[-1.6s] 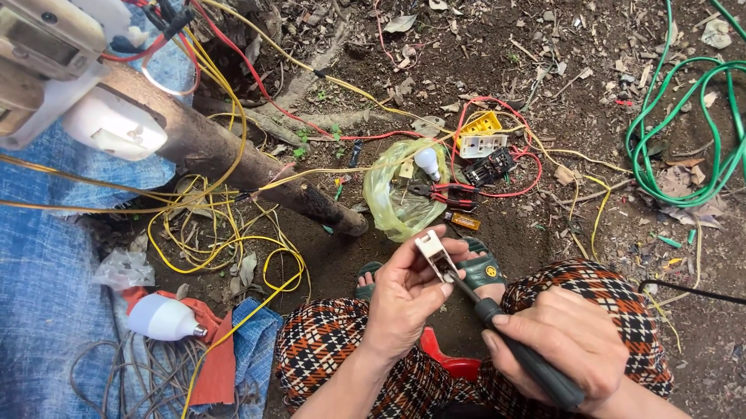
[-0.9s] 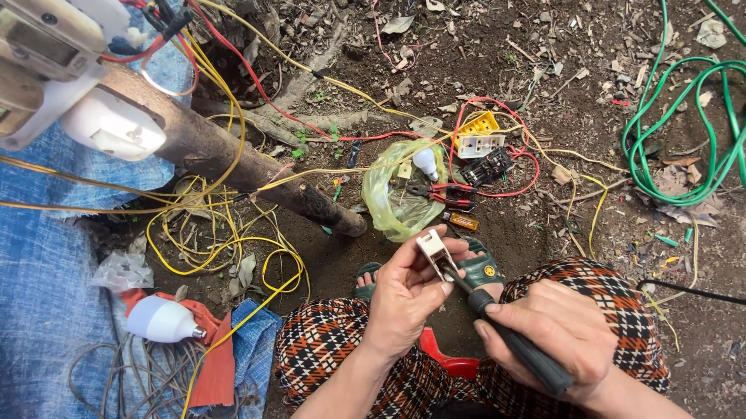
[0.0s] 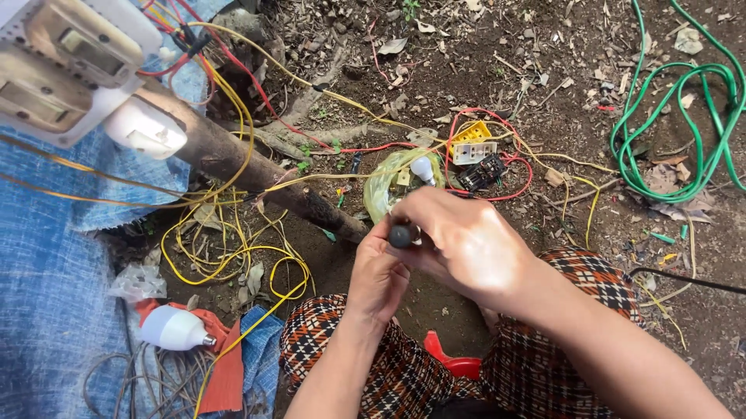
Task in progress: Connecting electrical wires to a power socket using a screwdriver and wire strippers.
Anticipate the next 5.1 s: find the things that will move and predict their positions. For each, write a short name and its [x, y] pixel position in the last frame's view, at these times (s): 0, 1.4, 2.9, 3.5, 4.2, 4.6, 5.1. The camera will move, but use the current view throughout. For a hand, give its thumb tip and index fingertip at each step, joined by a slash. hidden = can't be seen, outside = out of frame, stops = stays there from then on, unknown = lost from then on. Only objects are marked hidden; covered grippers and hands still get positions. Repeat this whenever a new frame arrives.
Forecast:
small white plastic socket: [414, 236] hidden [399, 221] [404, 234] [401, 228] stops
black-handled screwdriver: [401, 236] [407, 233] [420, 243] [420, 244] [419, 240] stops
right hand: [397, 249]/[402, 224] [397, 254]/[391, 223] [408, 268]/[401, 227] [409, 264]/[398, 231] [408, 261]/[399, 237] [409, 260]/[404, 229] [413, 262]/[414, 233]

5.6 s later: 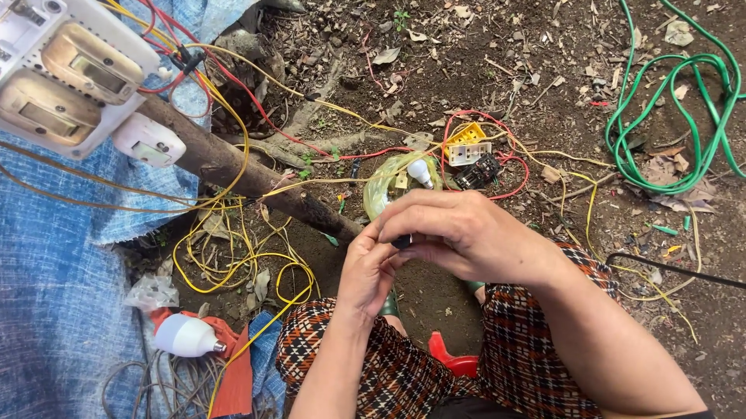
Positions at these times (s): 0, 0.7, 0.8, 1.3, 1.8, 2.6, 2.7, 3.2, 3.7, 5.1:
small white plastic socket: [403, 228] [412, 230] [399, 227] [416, 229] hidden hidden hidden hidden [391, 217] [394, 216]
left hand: [398, 241]/[401, 213] [400, 235]/[397, 213] [398, 236]/[396, 214] [397, 235]/[397, 216] [392, 236]/[392, 219] [389, 237]/[386, 213] [389, 236]/[387, 211] [386, 236]/[381, 210] [389, 234]/[385, 208] [392, 232]/[390, 208]
right hand: [405, 259]/[382, 235] [395, 251]/[385, 230] [397, 250]/[378, 232] [397, 243]/[381, 229] [395, 240]/[375, 232] [394, 246]/[376, 241] stops

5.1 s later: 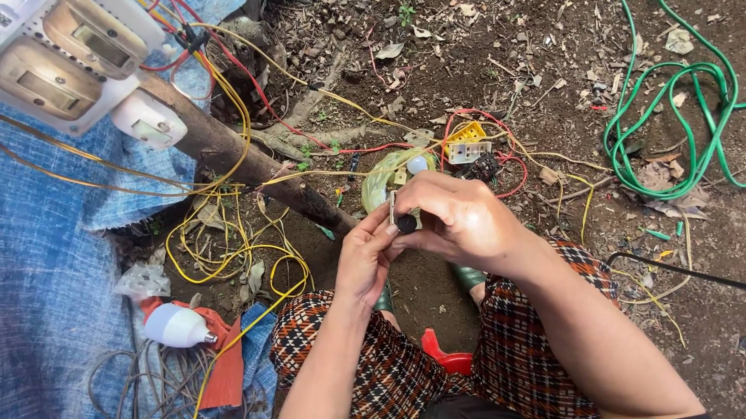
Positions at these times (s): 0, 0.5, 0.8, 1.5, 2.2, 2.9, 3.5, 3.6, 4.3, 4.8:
small white plastic socket: [394, 212] [391, 207] [393, 211] [397, 217] [382, 215] [364, 212] [342, 211] [338, 211] [335, 221] [336, 221]
black-handled screwdriver: [406, 222] [409, 221] [405, 220] [411, 215] [405, 219] [396, 231] [383, 240] [382, 242] [378, 251] [373, 242]
left hand: [392, 228]/[389, 204] [391, 228]/[389, 204] [391, 228]/[390, 203] [391, 228]/[390, 203] [390, 226]/[388, 202] [376, 237]/[361, 195] [367, 225]/[339, 194] [365, 226]/[335, 194] [359, 225]/[333, 201] [310, 214]/[331, 201]
right hand: [396, 241]/[387, 217] [402, 233]/[386, 215] [399, 233]/[387, 213] [399, 230]/[381, 206] [399, 230]/[378, 214] [433, 253]/[407, 222] [400, 259]/[400, 234] [398, 259]/[399, 235] [384, 264]/[377, 248] [386, 250]/[378, 218]

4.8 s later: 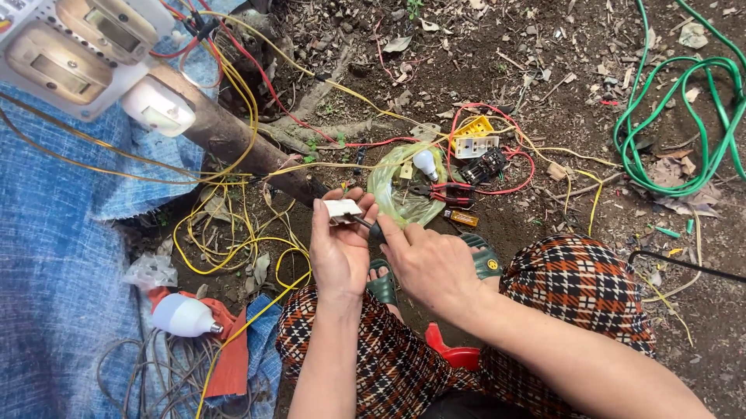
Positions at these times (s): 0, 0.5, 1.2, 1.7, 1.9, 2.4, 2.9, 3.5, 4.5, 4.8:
black-handled screwdriver: [379, 233] [376, 229] [380, 224] [374, 223] [374, 222] [376, 226] [393, 223] [384, 219] [377, 223] [380, 228]
left hand: [316, 203]/[337, 191] [319, 198]/[346, 188] [318, 197]/[342, 185] [321, 196]/[350, 184] [324, 197]/[351, 187] [320, 197]/[348, 185] [302, 197]/[333, 181] [315, 193]/[345, 180] [324, 194]/[352, 181] [327, 196]/[354, 185]
right hand: [391, 241]/[385, 209] [382, 245]/[385, 222] [383, 233]/[378, 215] [387, 231]/[376, 200] [379, 233]/[377, 205] [379, 225]/[370, 217] [395, 238]/[386, 210] [393, 228]/[383, 202] [386, 232]/[381, 201] [382, 235]/[371, 224]

